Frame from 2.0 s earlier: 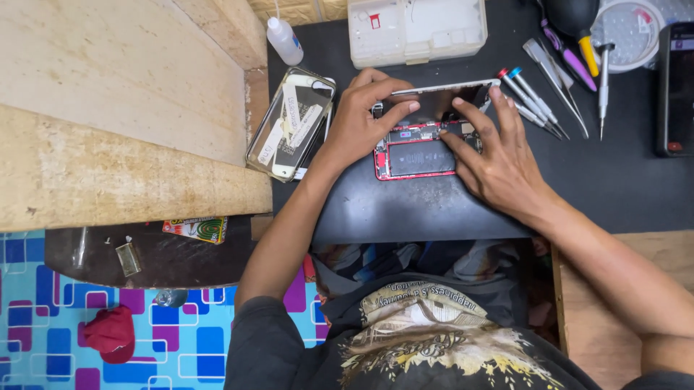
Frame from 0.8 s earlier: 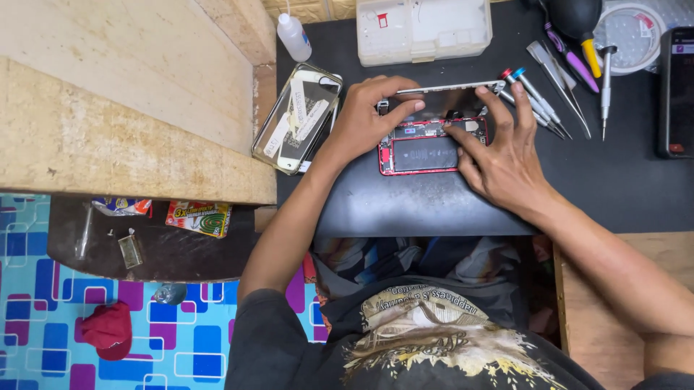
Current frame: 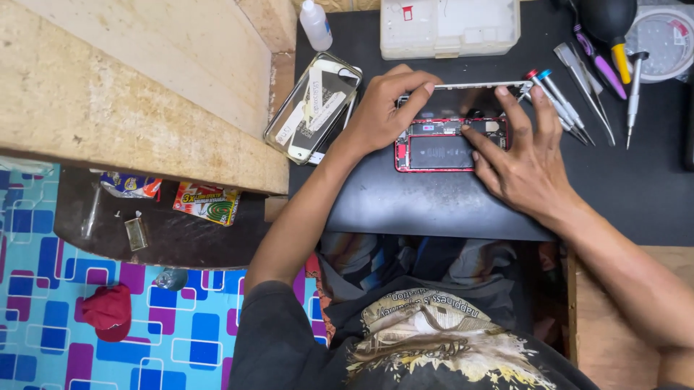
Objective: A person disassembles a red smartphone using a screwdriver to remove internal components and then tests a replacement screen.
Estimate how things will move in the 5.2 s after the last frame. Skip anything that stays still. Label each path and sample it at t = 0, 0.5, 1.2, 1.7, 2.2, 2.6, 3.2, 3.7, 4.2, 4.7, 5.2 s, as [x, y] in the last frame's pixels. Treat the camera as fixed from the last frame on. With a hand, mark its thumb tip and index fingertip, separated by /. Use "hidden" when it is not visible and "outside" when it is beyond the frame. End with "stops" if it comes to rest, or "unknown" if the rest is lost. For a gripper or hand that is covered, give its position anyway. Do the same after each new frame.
right hand: [473, 150]/[464, 127] [428, 132]/[423, 128] [421, 127]/[417, 126] [420, 124]/[414, 124] [419, 123]/[416, 127] [420, 123]/[415, 127] [415, 124]/[410, 125] [417, 135]/[414, 127] [421, 136]/[416, 125] [422, 134]/[414, 130] [423, 135]/[411, 130]

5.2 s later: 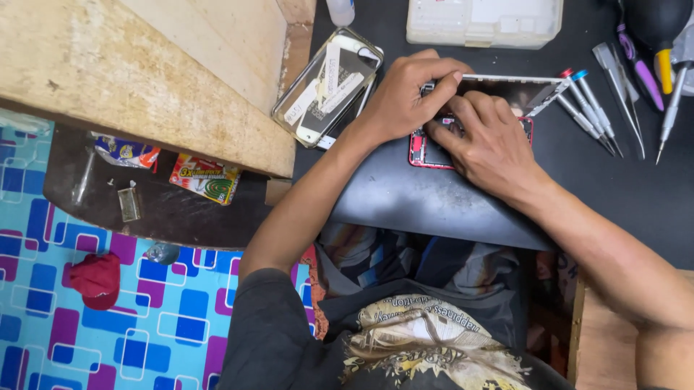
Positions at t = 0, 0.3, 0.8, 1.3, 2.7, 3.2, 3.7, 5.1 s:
red smartphone with white front: [475, 121] [474, 121] [478, 122] [483, 126] [477, 142] stops
left hand: [456, 75]/[471, 74] [456, 75]/[470, 74] [459, 75]/[473, 77] [466, 78]/[474, 81] [436, 170]/[465, 110] [441, 171]/[443, 116] [421, 164]/[420, 152] [444, 168]/[427, 138]
right hand: [444, 129]/[432, 122] [444, 132]/[431, 127] [448, 140]/[432, 139] [552, 150]/[526, 141] [519, 181]/[521, 106] [518, 182]/[517, 111] [520, 183]/[516, 111] [519, 183]/[506, 115]

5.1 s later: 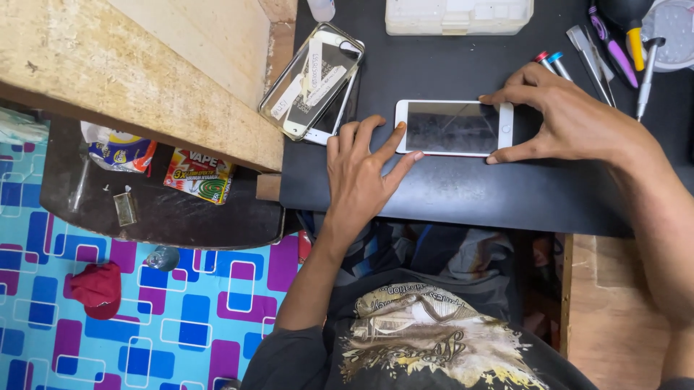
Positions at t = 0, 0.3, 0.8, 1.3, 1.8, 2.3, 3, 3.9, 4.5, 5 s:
red smartphone with white front: [453, 128] [454, 128] [459, 136] [463, 137] [461, 136] [463, 147] [457, 132] [484, 132] [470, 134] [462, 128]
left hand: [421, 155]/[405, 127] [417, 149]/[405, 127] [422, 135]/[418, 115] [422, 140]/[424, 120] [428, 143]/[433, 121] [466, 145]/[470, 131] [450, 120]/[455, 107] [515, 117]/[506, 99] [478, 109]/[470, 94] [467, 90]/[457, 74]
right hand: [496, 167]/[480, 102] [491, 166]/[482, 97] [508, 150]/[497, 95] [527, 119]/[492, 110] [525, 117]/[494, 111] [515, 120]/[488, 117] [507, 113]/[484, 107] [530, 105]/[506, 105] [508, 120]/[491, 125] [494, 129]/[478, 122]

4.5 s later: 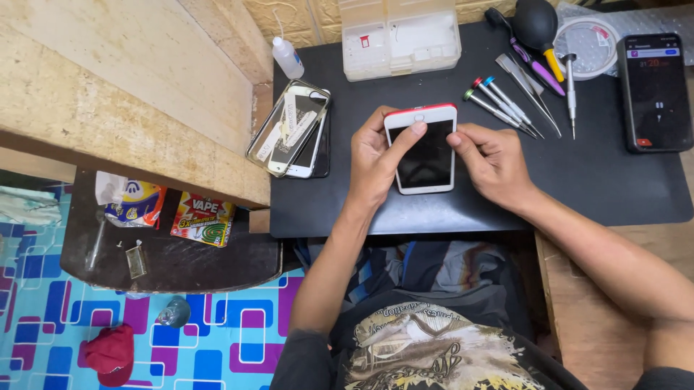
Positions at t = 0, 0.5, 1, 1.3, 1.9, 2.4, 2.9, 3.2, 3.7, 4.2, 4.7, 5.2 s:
red smartphone with white front: [423, 149] [414, 145] [398, 143] [392, 148] [389, 149] [388, 148] [388, 155] [385, 163] [372, 170] [401, 135] [421, 138] [425, 138]
small red SIM tray: [364, 41] [364, 41] [364, 41] [364, 41] [364, 41] [364, 41] [364, 41] [364, 41] [381, 53] [403, 70] [410, 128] [405, 130]
left hand: [421, 127]/[414, 117] [409, 114]/[400, 102] [367, 109]/[365, 104] [352, 118]/[353, 114] [346, 122]/[349, 114] [334, 125]/[340, 118] [341, 138]/[345, 121] [362, 158]/[345, 135] [379, 182]/[351, 145] [387, 151]/[375, 121] [408, 151]/[397, 98] [417, 150]/[408, 93]
right hand: [454, 134]/[441, 140] [443, 143]/[429, 139] [443, 154]/[427, 152] [441, 155]/[421, 154] [450, 156]/[428, 157] [444, 158]/[429, 151] [431, 173]/[425, 152] [432, 92]/[420, 88] [363, 39]/[363, 35] [397, 61]/[404, 55] [410, 128]/[414, 122] [411, 130]/[414, 123]

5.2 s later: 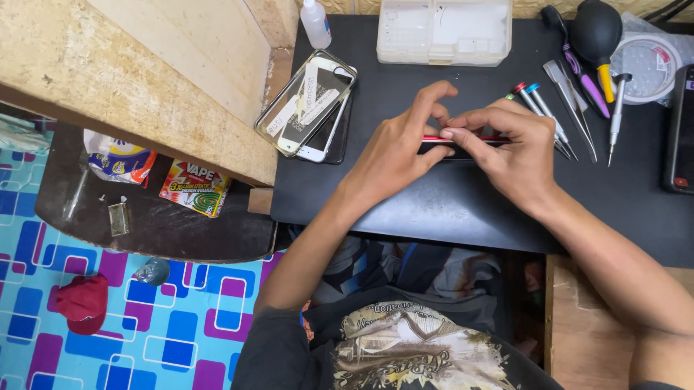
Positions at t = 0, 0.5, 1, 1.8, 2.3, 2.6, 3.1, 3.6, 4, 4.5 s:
red smartphone with white front: [461, 142] [457, 141] [447, 153] [431, 118] [440, 131] [445, 135] [447, 150] [443, 149] [445, 148] [448, 137]
silver screwdriver with black cap: [616, 115] [616, 115] [616, 115] [616, 115] [624, 110] [633, 101] [528, 29] [504, 37] [508, 36] [585, 33]
left hand: [448, 152]/[454, 88] [448, 148]/[455, 87] [440, 158]/[452, 91] [420, 134]/[411, 105] [449, 137]/[433, 111] [460, 131]/[452, 114] [465, 149]/[459, 137] [462, 149]/[455, 137] [464, 148]/[457, 136] [476, 132]/[474, 118]
right hand: [448, 130]/[454, 123] [443, 135]/[446, 131] [449, 157]/[449, 158] [550, 120]/[553, 115] [627, 120]/[625, 114] [623, 118]/[628, 118] [497, 47]/outside [486, 51]/[527, 5] [489, 48]/outside [553, 40]/outside

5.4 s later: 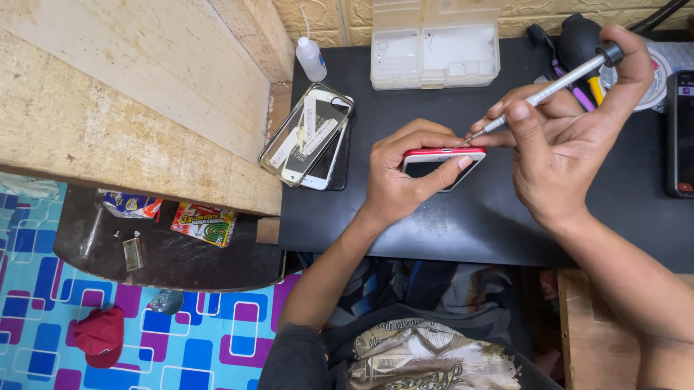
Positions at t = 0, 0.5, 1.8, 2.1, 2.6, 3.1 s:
silver screwdriver with black cap: [548, 91] [552, 94] [527, 97] [501, 104] [498, 106] [489, 122]
right hand: [511, 95]/[602, 45] [513, 97]/[611, 47] [485, 115]/[586, 32] [465, 135]/[541, 40] [475, 121]/[541, 42] [469, 130]/[521, 68]

